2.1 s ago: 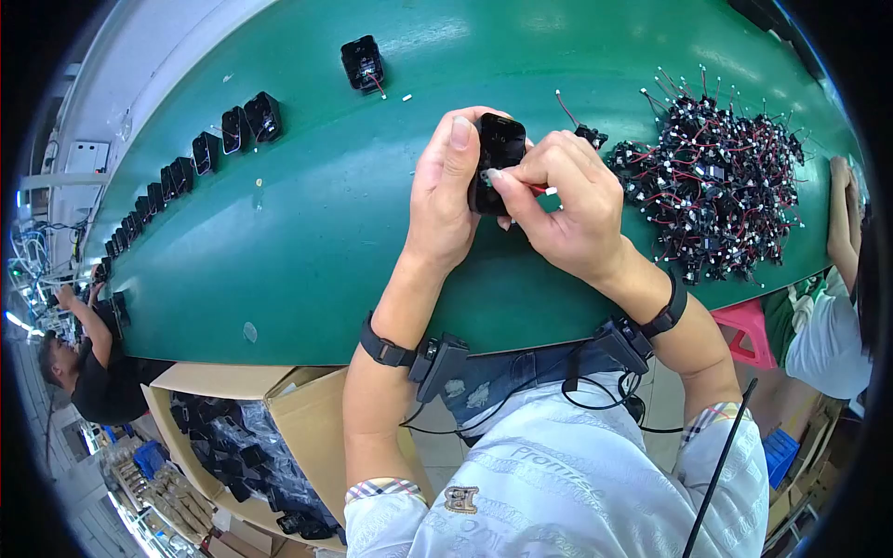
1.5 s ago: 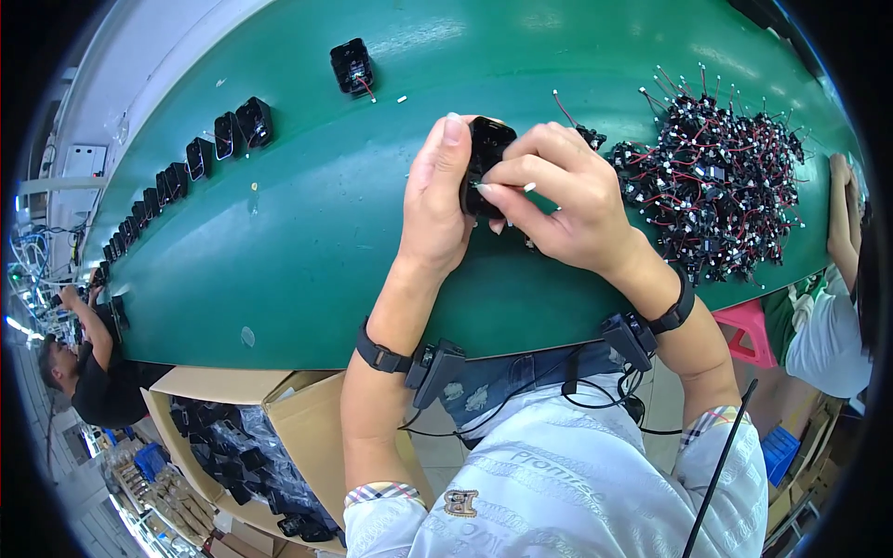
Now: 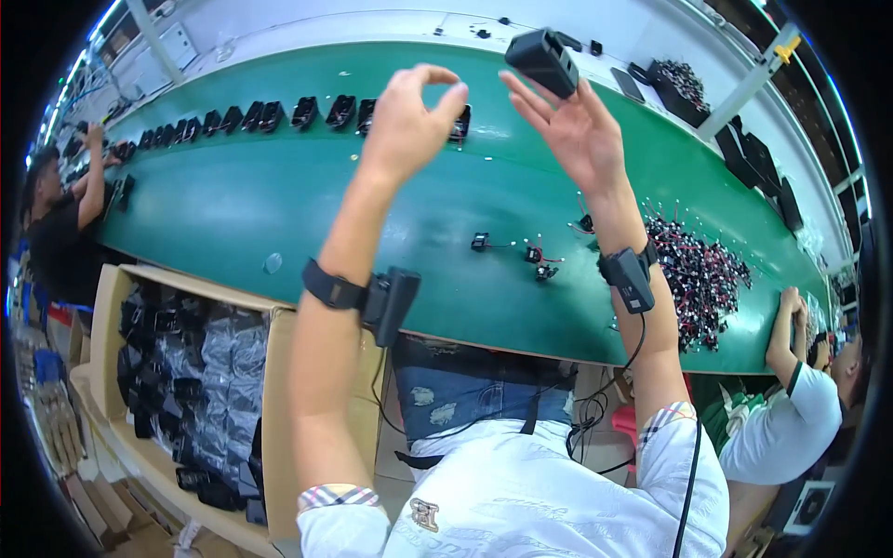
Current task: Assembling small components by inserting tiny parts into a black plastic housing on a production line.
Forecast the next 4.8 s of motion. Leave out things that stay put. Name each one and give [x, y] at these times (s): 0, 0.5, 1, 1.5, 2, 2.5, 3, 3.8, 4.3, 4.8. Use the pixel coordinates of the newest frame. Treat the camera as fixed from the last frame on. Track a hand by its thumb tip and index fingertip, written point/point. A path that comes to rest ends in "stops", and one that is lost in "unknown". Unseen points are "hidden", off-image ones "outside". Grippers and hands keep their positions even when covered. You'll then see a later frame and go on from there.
black plastic housing: [543, 61] [517, 160] [522, 119] [495, 132] [478, 131] stops
black plastic housing: hidden hidden hidden hidden [183, 387] [195, 251] [480, 177] [495, 211] [501, 218] [502, 220]
small wired component: [480, 241] [480, 241] [480, 241] [480, 241] [480, 241] [480, 241] [512, 216] [521, 218] [520, 215] [511, 226]
left hand: [463, 89]/[447, 81] [483, 117]/[507, 94] [492, 111]/[462, 84] [211, 389]/[190, 361] [195, 384]/[172, 373] [219, 266]/[182, 213] [496, 206]/[483, 149] [501, 239]/[500, 181] [505, 246]/[508, 189] [507, 249]/[512, 183]
right hand: [584, 79]/[541, 65] [525, 200]/[514, 177] [508, 137]/[517, 123] [491, 150]/[497, 142] [475, 147]/[478, 129] [538, 240]/[533, 222] [518, 212]/[509, 205] [523, 229]/[526, 218] [528, 226]/[529, 219] [517, 234]/[524, 228]

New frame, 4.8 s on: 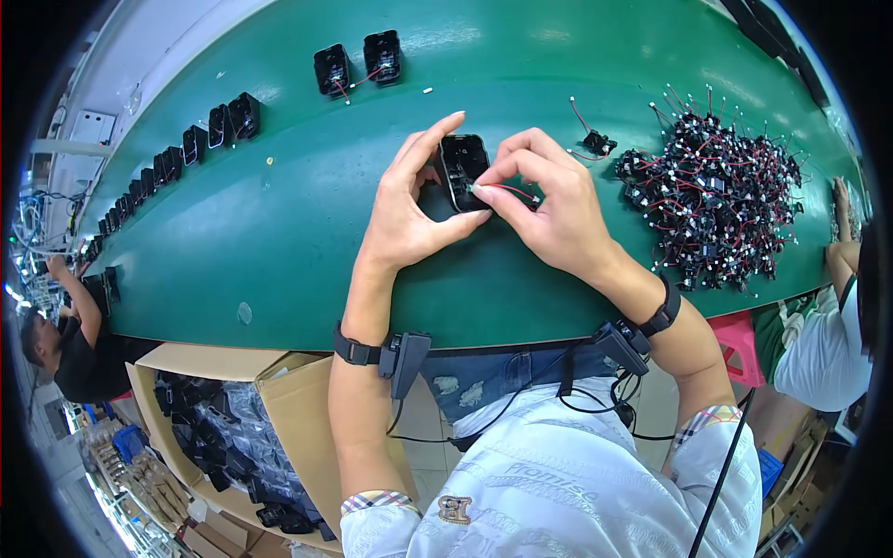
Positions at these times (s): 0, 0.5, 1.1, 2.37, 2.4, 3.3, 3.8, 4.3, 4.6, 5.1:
black plastic housing: [465, 172] [471, 193] [471, 186] [412, 83] [407, 55] [370, 69] stops
black plastic housing: hidden hidden hidden hidden hidden [212, 408] [189, 337] [445, 151] [433, 132] [463, 173]
small wired component: [473, 190] [480, 206] [483, 205] hidden hidden hidden hidden hidden hidden hidden
small wired component: [520, 216] [520, 216] [520, 216] [520, 216] [520, 216] [520, 216] [524, 191] [499, 215] [509, 202] [500, 175]
left hand: [482, 214]/[461, 118] [486, 242]/[476, 130] [496, 236]/[467, 126] [414, 224]/[339, 128] [359, 218]/[289, 135] [222, 401]/[210, 405] [191, 340]/[169, 307] [469, 162]/[428, 111] [451, 148]/[410, 108] [467, 207]/[472, 121]
right hand: [488, 193]/[495, 183] [497, 210]/[499, 197] [493, 209]/[490, 197] [448, 133]/[439, 103] [419, 113]/[425, 72] [527, 209]/[516, 184] [520, 196]/[512, 185] [530, 211]/[527, 187] [504, 212]/[504, 196] [520, 186]/[518, 170]

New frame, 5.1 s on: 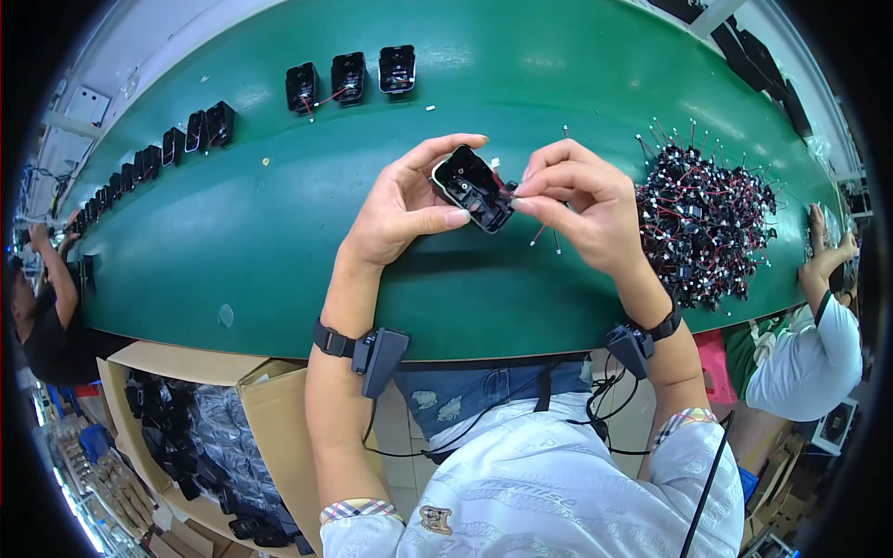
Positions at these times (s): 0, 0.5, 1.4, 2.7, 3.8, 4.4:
black plastic housing: [472, 188] [482, 200] [488, 216] [531, 153] [412, 73] [412, 73]
small wired component: [507, 194] [495, 224] [511, 233] hidden hidden hidden
left hand: [471, 221]/[481, 141] [467, 225]/[495, 159] [468, 198]/[496, 179] [432, 178]/[408, 145] [206, 414]/[177, 396] [181, 387]/[156, 375]
right hand: [522, 206]/[522, 191] [497, 232]/[504, 213] [500, 234]/[507, 219] [593, 135]/[529, 121] [527, 159]/[517, 132] [540, 209]/[544, 209]

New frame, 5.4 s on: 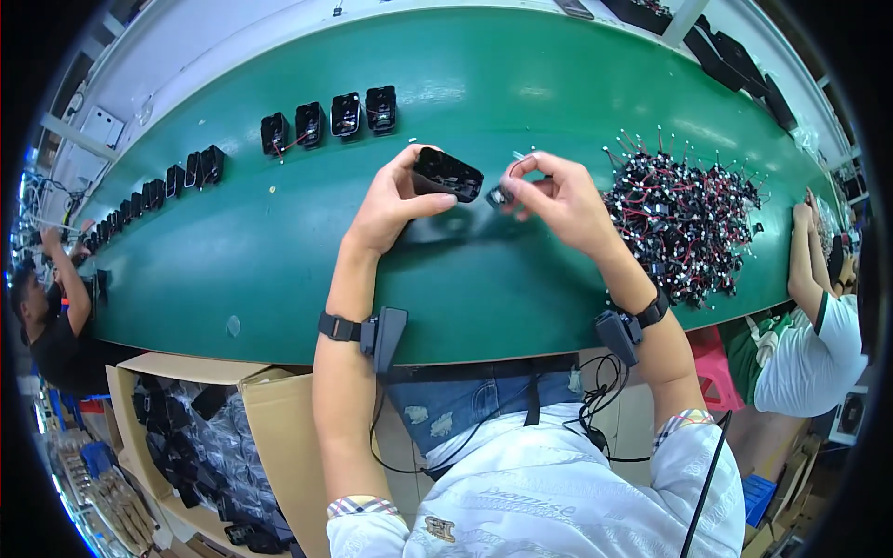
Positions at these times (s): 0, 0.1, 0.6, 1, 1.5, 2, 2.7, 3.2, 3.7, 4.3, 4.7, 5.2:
black plastic housing: [446, 174] [425, 168] [456, 194] [457, 197] [460, 199] [462, 218] [470, 225] [480, 207] [453, 172] [370, 101] [369, 107] [359, 112]
black plastic housing: hidden hidden hidden hidden hidden hidden hidden hidden hidden [195, 393] [205, 408] [206, 292]
small wired component: [498, 197] [498, 203] [496, 212] [508, 186] [492, 226] [491, 244] [479, 253] hidden hidden hidden hidden hidden
left hand: [448, 201]/[444, 155] [439, 194]/[441, 151] [458, 215]/[468, 189] [463, 231]/[460, 191] [458, 239]/[466, 195] [441, 241]/[472, 222] [450, 237]/[490, 231] [476, 196]/[503, 202] [427, 144]/[409, 152] [218, 410]/[189, 390] [218, 404]/[199, 401] [217, 289]/[202, 254]
right hand: [509, 187]/[507, 183] [513, 189]/[510, 184] [509, 201]/[508, 192] [520, 192]/[519, 183] [510, 228]/[509, 217] [511, 241]/[520, 237] [503, 257]/[497, 255] [504, 256]/[496, 226] [484, 160]/[458, 150] [383, 117]/[389, 103] [385, 125]/[386, 105] [537, 280]/[537, 255]

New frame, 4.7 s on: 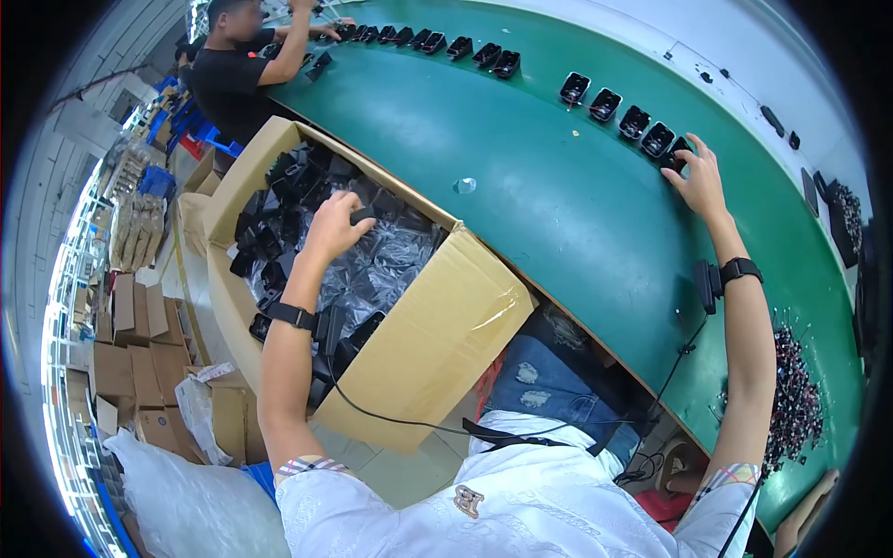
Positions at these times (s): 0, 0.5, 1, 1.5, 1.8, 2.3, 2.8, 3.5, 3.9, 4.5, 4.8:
black plastic housing: [360, 216] [535, 147] [705, 254] [698, 264] [701, 262] [703, 259] [703, 268] [722, 254] [727, 267] [728, 261] [721, 267]
small wired component: [687, 349] [687, 349] [718, 326] [710, 284] [702, 283] [703, 278] [692, 288] [717, 271] [719, 269] [715, 275] hidden
left hand: [374, 224]/[360, 207] [554, 154]/[550, 124] [693, 273]/[712, 236] [676, 285]/[705, 260] [680, 285]/[706, 261] [682, 280]/[703, 262] [686, 271]/[702, 271] [700, 273]/[709, 234] [699, 281]/[717, 251] [710, 257]/[716, 241] [709, 256]/[716, 245]
right hand: [673, 173]/[681, 162] [703, 348]/[713, 333] [709, 325]/[718, 313] [709, 293]/[716, 282] [703, 295]/[711, 285] [705, 291]/[712, 281] [692, 298]/[700, 289] [720, 281]/[720, 281] [718, 275]/[722, 280] [698, 299]/[713, 270] [696, 301]/[706, 290]

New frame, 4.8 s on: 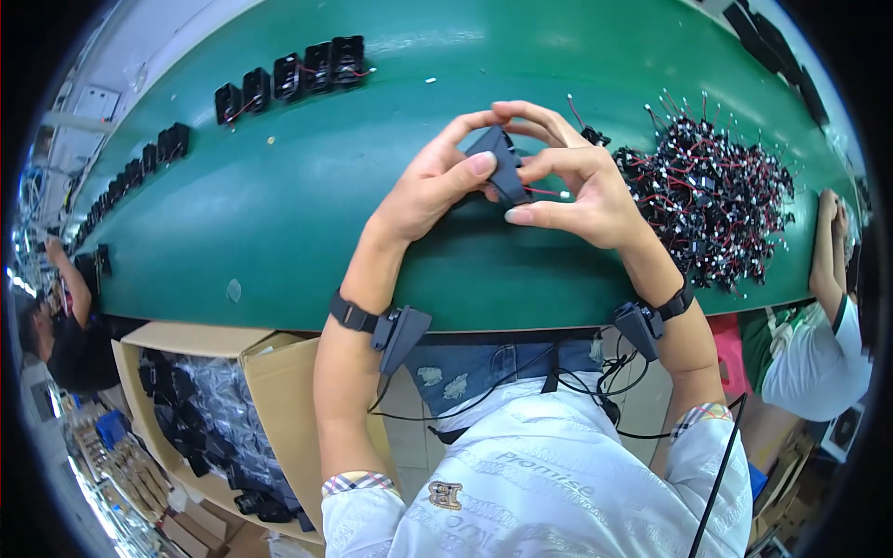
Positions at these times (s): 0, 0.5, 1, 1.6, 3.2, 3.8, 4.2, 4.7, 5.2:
black plastic housing: [500, 165] [391, 53] [379, 49] stops
black plastic housing: hidden hidden hidden [203, 444] [394, 114] [471, 135] [471, 137] [489, 145] [509, 135]
small wired component: [593, 137] [593, 137] [593, 137] [558, 127] [462, 178] [507, 145] [504, 151] [501, 160] [512, 153]
left hand: [485, 147]/[497, 110] [202, 263]/[195, 233] [236, 411]/[214, 399] [213, 441]/[199, 436] [353, 87]/[406, 60] [439, 89]/[486, 86] [444, 94]/[476, 95] [454, 97]/[504, 97] [482, 91]/[522, 90]
right hand: [513, 212]/[517, 186] [404, 79]/[410, 59] [492, 83]/[489, 56] [565, 140]/[551, 125] [474, 201]/[468, 182] [522, 148]/[520, 135] [523, 159]/[533, 137] [519, 162]/[518, 150] [527, 157]/[536, 155]

